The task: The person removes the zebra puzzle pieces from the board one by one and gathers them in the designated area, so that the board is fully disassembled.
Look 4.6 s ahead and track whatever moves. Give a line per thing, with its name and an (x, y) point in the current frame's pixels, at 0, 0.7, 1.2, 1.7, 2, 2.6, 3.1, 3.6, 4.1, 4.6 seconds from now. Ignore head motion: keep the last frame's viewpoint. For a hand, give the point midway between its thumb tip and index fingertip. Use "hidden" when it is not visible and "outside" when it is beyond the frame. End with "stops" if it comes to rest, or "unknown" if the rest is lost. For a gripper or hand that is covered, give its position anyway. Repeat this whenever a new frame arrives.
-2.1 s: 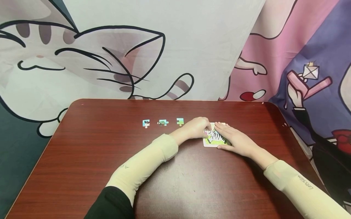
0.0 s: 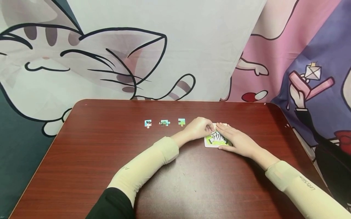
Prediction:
pink and green zebra puzzle piece: (211, 133) (212, 133) (212, 133) (210, 134) (204, 134) (184, 134) (164, 138) (152, 139) (148, 138) (148, 138)
left hand: (212, 132) (212, 133) (212, 132) (212, 133) (205, 132) (183, 133) (164, 136) (151, 138) (147, 136) (146, 136)

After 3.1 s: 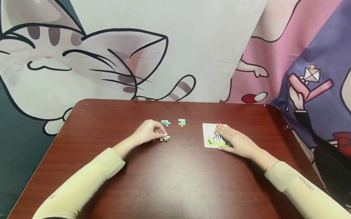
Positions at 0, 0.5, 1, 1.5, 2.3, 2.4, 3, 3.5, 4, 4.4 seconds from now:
pink and green zebra puzzle piece: (165, 138) (152, 139) (149, 138) stops
left hand: (164, 136) (151, 138) (147, 136) (146, 136) (147, 133) (150, 131) (179, 130) (199, 132) (210, 131) (214, 132)

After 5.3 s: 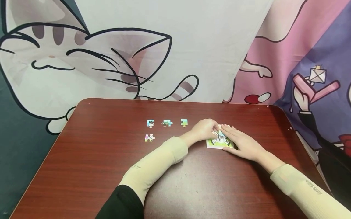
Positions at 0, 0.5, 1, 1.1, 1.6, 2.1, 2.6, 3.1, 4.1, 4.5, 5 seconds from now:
black and white striped puzzle piece: (220, 136) (221, 136) (221, 136) (221, 136) (221, 136) (221, 136) (222, 136) (212, 136) (174, 133) (165, 136) (167, 138)
left hand: (218, 134) (219, 135) (219, 135) (219, 135) (218, 134) (220, 131) (222, 130) (213, 131) (172, 128) (164, 131) (165, 133)

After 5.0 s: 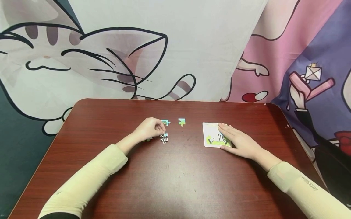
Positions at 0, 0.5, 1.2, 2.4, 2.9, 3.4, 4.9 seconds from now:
left hand: (163, 132) (163, 131) (163, 130) (182, 128) (192, 130) (207, 132) (219, 133)

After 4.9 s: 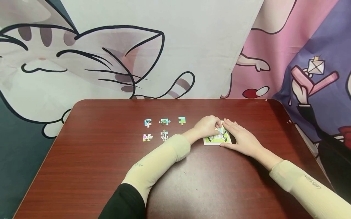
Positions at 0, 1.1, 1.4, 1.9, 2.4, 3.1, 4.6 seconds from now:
green and blue zebra puzzle piece: (223, 131) (222, 131) (222, 130) (222, 131) (222, 131) (224, 131) (189, 132)
left hand: (220, 131) (221, 133) (220, 133) (221, 132) (222, 133) (223, 131) (188, 129)

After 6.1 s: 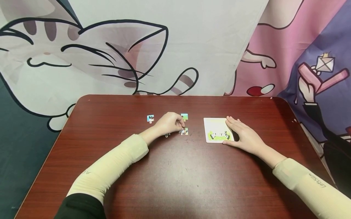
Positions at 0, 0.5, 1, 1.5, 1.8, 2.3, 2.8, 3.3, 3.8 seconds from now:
left hand: (183, 128) (183, 129) (185, 127) (202, 130) (210, 131) (211, 133) (212, 134) stops

